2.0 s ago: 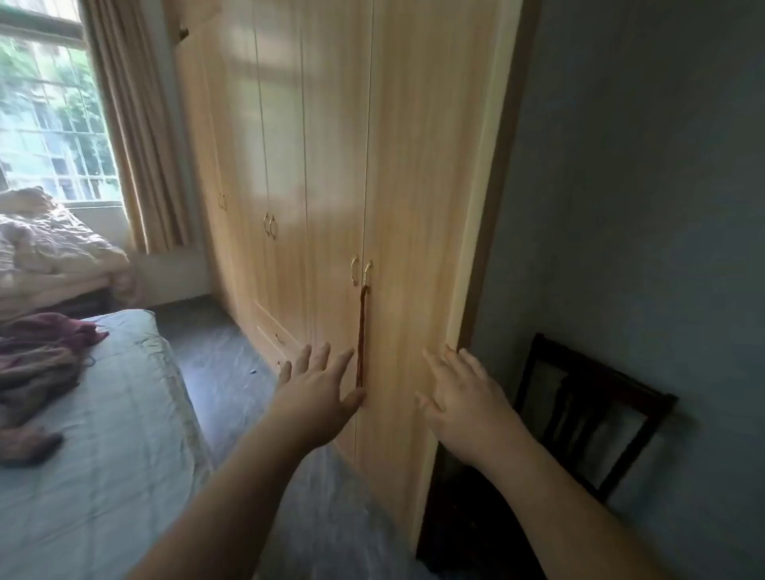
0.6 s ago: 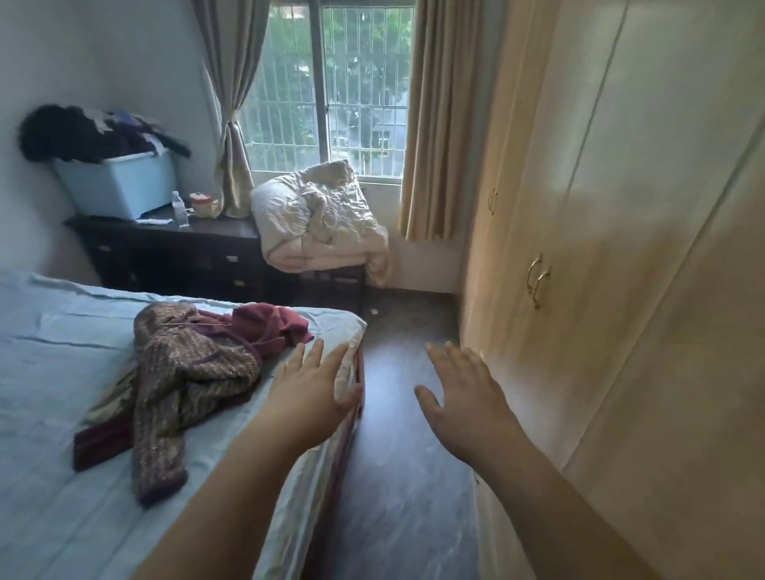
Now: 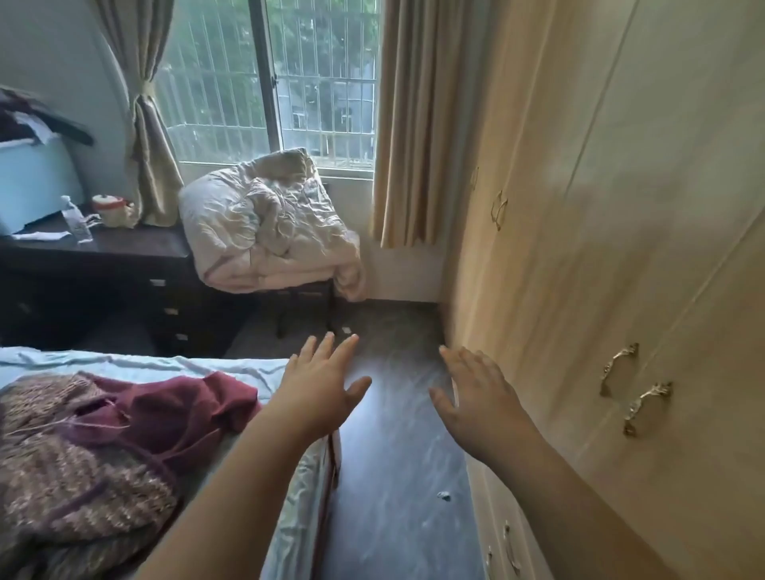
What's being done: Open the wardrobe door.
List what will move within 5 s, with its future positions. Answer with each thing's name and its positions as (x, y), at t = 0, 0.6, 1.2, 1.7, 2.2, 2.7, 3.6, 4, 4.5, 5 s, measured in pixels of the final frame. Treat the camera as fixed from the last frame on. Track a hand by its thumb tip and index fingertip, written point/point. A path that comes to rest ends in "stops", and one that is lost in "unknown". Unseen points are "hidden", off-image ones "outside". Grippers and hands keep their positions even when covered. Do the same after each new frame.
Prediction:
light wood wardrobe door with brass handle: (534, 209) (534, 209) (534, 209) (534, 209) (534, 209) (534, 209) (541, 199) (484, 202) (453, 206) (418, 236)
left hand: (366, 372)/(354, 328) (402, 241)/(393, 221) (394, 198)/(391, 187) (425, 187)/(426, 176) (461, 181)/(467, 172) (455, 187)/(472, 181) (463, 203)/(480, 198) (426, 218)/(446, 216) (395, 225)/(416, 224) (429, 212)/(447, 209)
right hand: (433, 380)/(443, 341) (435, 238)/(440, 225) (418, 198)/(425, 189) (438, 187)/(447, 182) (462, 181)/(476, 177) (455, 189)/(472, 187) (480, 207)/(492, 208) (429, 211)/(438, 212) (390, 221)/(402, 219) (420, 215)/(437, 213)

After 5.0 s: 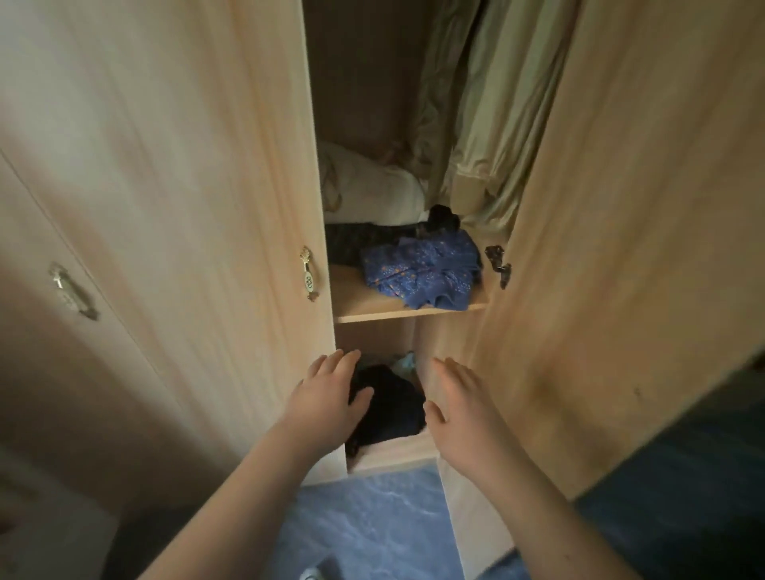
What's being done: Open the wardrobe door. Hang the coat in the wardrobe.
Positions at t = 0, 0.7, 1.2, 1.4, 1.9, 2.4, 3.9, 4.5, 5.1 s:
light wood wardrobe door with brass handle: (197, 227) (175, 181) (39, 251) outside outside outside hidden hidden hidden
left hand: (369, 383)/(356, 344) (307, 287)/(303, 270) (171, 452)/(165, 425) (3, 554)/(9, 494) outside outside outside outside unknown
right hand: (426, 397)/(436, 352) (330, 308)/(339, 267) (221, 475)/(220, 395) (116, 565)/(117, 465) outside unknown

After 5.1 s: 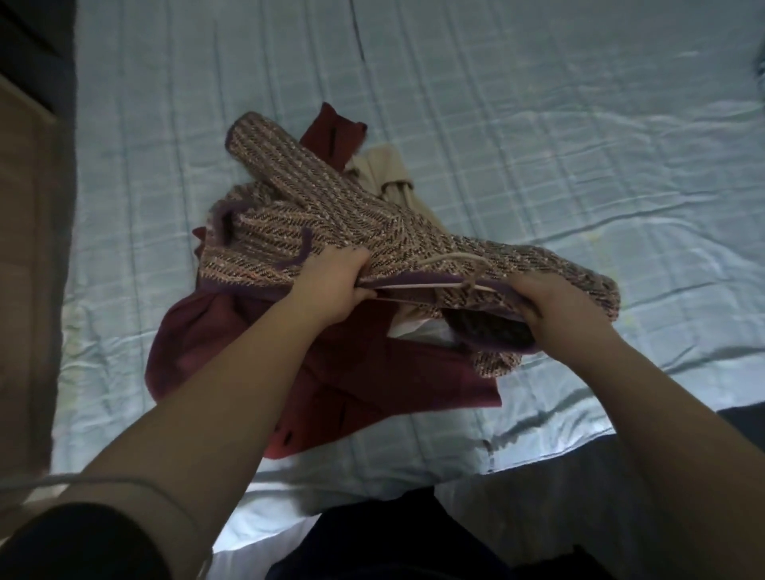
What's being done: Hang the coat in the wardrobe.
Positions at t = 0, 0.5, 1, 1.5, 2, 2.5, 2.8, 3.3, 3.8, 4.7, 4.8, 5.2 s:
tweed jacket with purple trim: (400, 251) (455, 259) (439, 236) hidden hidden hidden hidden hidden hidden hidden hidden hidden
pale pink wire hanger: (460, 287) (491, 171) hidden hidden hidden hidden hidden hidden hidden hidden hidden hidden
left hand: (373, 294)/(360, 276) (318, 167)/(328, 161) unknown
right hand: (515, 303)/(500, 295) (552, 200)/(528, 186) unknown

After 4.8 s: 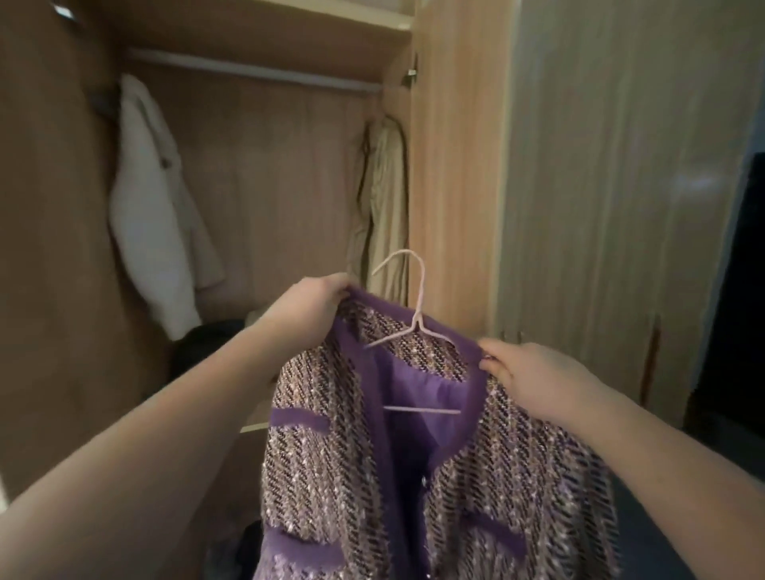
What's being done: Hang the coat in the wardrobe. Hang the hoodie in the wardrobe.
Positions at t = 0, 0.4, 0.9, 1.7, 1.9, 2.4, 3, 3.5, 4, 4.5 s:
tweed jacket with purple trim: (424, 454) (357, 381) (350, 292) (350, 190) (350, 173) (356, 169) (352, 207) (352, 207) hidden hidden
pale pink wire hanger: (417, 325) (350, 252) (337, 208) (329, 126) (326, 113) (335, 123) (324, 129) hidden hidden hidden
left hand: (338, 290)/(351, 297) (319, 297)/(312, 261) (322, 241)/(310, 210) (322, 165)/(324, 142) (326, 146)/(328, 125) (331, 141)/(332, 120) (342, 177)/(341, 155) (392, 295)/(397, 269) (492, 524)/(539, 502) outside
right hand: (478, 358)/(472, 351) (398, 283)/(398, 285) (370, 226)/(371, 225) (361, 136)/(366, 138) (356, 117)/(360, 119) (367, 122)/(371, 124) (351, 181)/(361, 164) (405, 295)/(425, 275) outside outside

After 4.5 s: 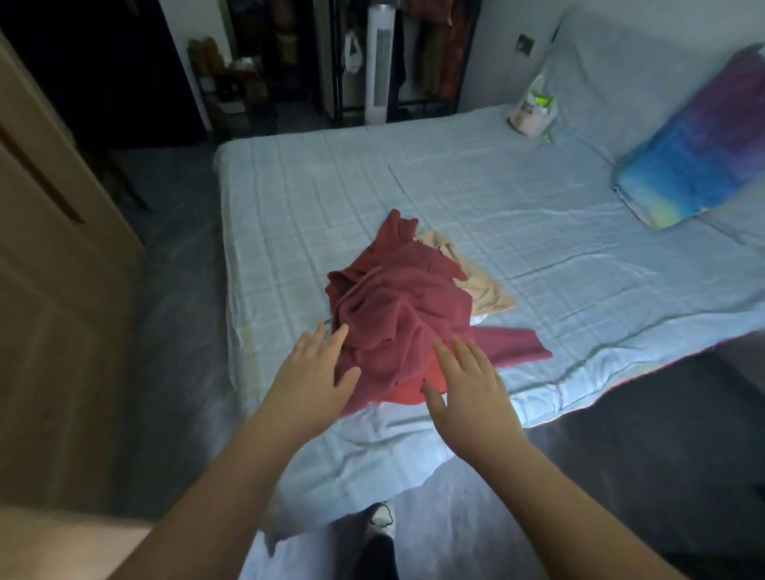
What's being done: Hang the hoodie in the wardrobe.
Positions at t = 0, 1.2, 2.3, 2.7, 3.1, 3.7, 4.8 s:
maroon collared coat: (406, 317) (401, 305) (399, 277) (417, 283) (440, 301) (465, 303) (447, 322)
teal wire hanger: hidden (335, 293) (351, 230) (370, 248) (387, 285) (483, 314) (504, 362)
left hand: (356, 364)/(341, 321) (352, 296)/(328, 300) (370, 254)/(368, 251) (389, 270)/(387, 267) (412, 307)/(403, 312) (495, 349)/(496, 335) (509, 367)/(493, 354)
right hand: (428, 386)/(437, 344) (368, 278)/(353, 267) (389, 258)/(374, 246) (428, 270)/(418, 259) (472, 295)/(471, 295) (541, 307)/(523, 297) (482, 331)/(479, 324)

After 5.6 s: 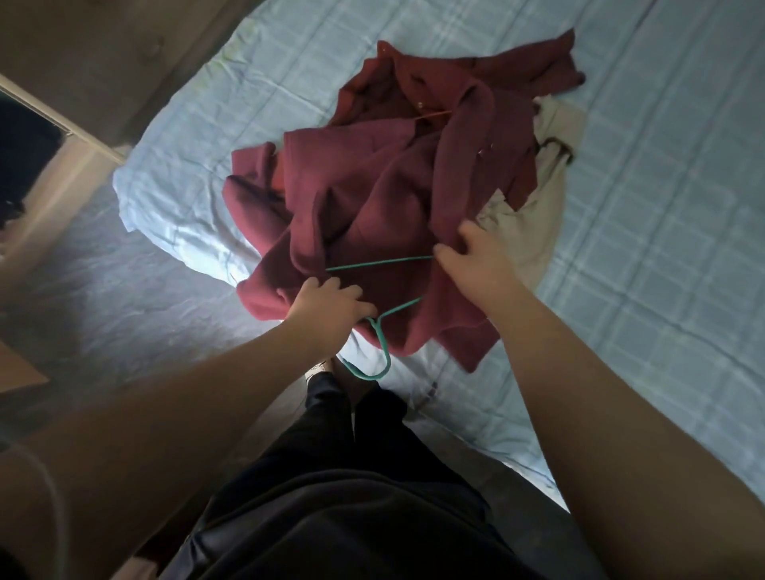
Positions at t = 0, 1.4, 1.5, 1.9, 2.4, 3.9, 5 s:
maroon collared coat: (377, 221) outside hidden hidden hidden hidden hidden

